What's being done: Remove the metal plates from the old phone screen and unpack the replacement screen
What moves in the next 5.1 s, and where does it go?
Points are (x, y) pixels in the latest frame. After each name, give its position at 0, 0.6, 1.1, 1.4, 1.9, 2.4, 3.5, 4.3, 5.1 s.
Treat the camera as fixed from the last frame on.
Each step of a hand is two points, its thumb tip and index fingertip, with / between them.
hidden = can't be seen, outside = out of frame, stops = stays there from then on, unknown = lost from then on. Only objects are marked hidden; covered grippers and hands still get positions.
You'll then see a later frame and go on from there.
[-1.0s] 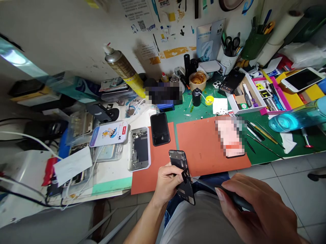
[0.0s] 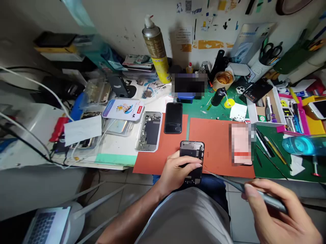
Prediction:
black phone screen assembly: (192, 163) (196, 168) (197, 169) (198, 169) (198, 169) (198, 169) (199, 169) (198, 169) (194, 169)
gray precision screwdriver: (243, 192) (242, 190) (245, 191) (244, 192) (244, 192) (245, 193) (242, 189) (242, 190) (249, 183)
left hand: (199, 163)/(201, 164) (203, 170)/(208, 169) (203, 170)/(208, 170) (203, 171)/(208, 171) (203, 172)/(208, 173) (206, 174)/(208, 173) (207, 172)/(209, 172) (207, 172)/(209, 172) (201, 155)/(198, 150)

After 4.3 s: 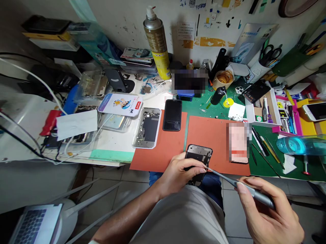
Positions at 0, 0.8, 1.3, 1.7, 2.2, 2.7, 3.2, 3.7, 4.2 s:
black phone screen assembly: (197, 166) (192, 166) (191, 175) (191, 177) (191, 177) (191, 176) (192, 181) (192, 185) (192, 186)
gray precision screwdriver: (239, 186) (247, 180) (240, 182) (238, 181) (238, 181) (239, 184) (244, 190) (246, 195) (246, 198)
left hand: (205, 169)/(207, 169) (199, 152)/(196, 148) (200, 158)/(195, 161) (201, 160)/(196, 162) (202, 161)/(197, 162) (202, 162)/(197, 161) (204, 168)/(198, 165) (205, 171)/(199, 168) (205, 172)/(198, 168)
right hand: (240, 183)/(247, 181) (249, 179)/(258, 175) (239, 180)/(249, 175) (237, 180)/(246, 175) (236, 181)/(247, 176) (238, 186)/(246, 178) (248, 189)/(250, 179) (248, 192)/(251, 183) (246, 189)/(250, 186)

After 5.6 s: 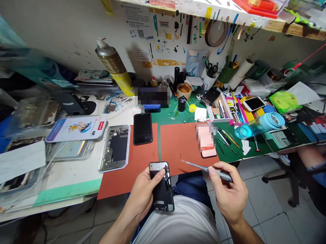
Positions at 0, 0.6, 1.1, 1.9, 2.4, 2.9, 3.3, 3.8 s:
black phone screen assembly: (161, 186) (155, 175) (169, 165) (172, 181) (168, 177) (151, 178) (152, 178) (155, 175)
gray precision screwdriver: (207, 169) (189, 142) (191, 143) stops
left hand: (166, 168)/(165, 169) (150, 165)/(151, 160) (152, 166)/(159, 162) (153, 180)/(166, 176) (157, 168)/(163, 167) (130, 162)/(165, 158) (130, 161)/(159, 153) (141, 157)/(162, 153)
right hand: (210, 168)/(213, 165) (187, 153)/(185, 150) (174, 167)/(179, 162) (173, 171)/(172, 164) (173, 175)/(170, 168) (154, 203)/(158, 192) (165, 197)/(168, 196) (166, 189)/(169, 194)

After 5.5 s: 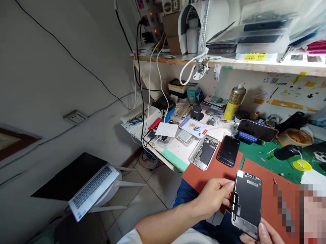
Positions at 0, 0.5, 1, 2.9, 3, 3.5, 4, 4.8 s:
black phone screen assembly: (247, 203) (251, 200) (257, 203) hidden hidden hidden (256, 202) (258, 203)
clear plastic clamshell case: (182, 112) (182, 112) (182, 112) (182, 112) (182, 112) (185, 108) (194, 127) (227, 198)
left hand: (237, 181)/(245, 190) (241, 193)/(251, 191) (253, 205)/(251, 190) (198, 138)/(196, 133) (189, 120)/(183, 114) (184, 108)/(180, 105) unknown

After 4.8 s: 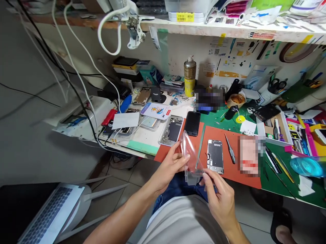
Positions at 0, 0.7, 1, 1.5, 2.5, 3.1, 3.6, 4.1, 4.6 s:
black phone screen assembly: (215, 156) (215, 156) (215, 156) (213, 156) (218, 159) (198, 157) (193, 163) stops
clear plastic clamshell case: (192, 161) (196, 162) (183, 157) (182, 156) hidden (193, 155) (191, 148) stops
left hand: (188, 155)/(181, 142) (181, 158)/(177, 141) (170, 139)/(176, 138) (174, 139)/(177, 142) unknown
right hand: (205, 179)/(202, 172) (209, 176)/(207, 174) (203, 181)/(199, 181) (215, 158)/(227, 156) (221, 159)/(224, 157) (204, 170)/(204, 161) (192, 177)/(193, 166) stops

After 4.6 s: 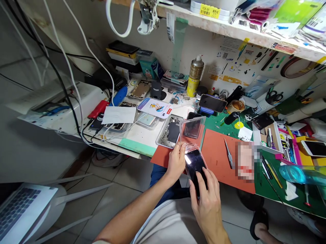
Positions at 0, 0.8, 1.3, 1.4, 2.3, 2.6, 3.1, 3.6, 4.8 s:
black phone screen assembly: (197, 169) (199, 171) (204, 176) (204, 176) (208, 184) (208, 184) (209, 183) (207, 171) (246, 168)
clear plastic clamshell case: (193, 150) (195, 154) (199, 159) (199, 159) (204, 170) (204, 168) (204, 167) (204, 157) hidden
right hand: (192, 184)/(195, 172) (209, 185)/(212, 175) (209, 191)/(207, 187) (208, 193)/(206, 189) (212, 190)/(209, 177) (213, 190)/(209, 176) (215, 188)/(209, 174) (214, 186)/(218, 177) (246, 179)/(238, 176)

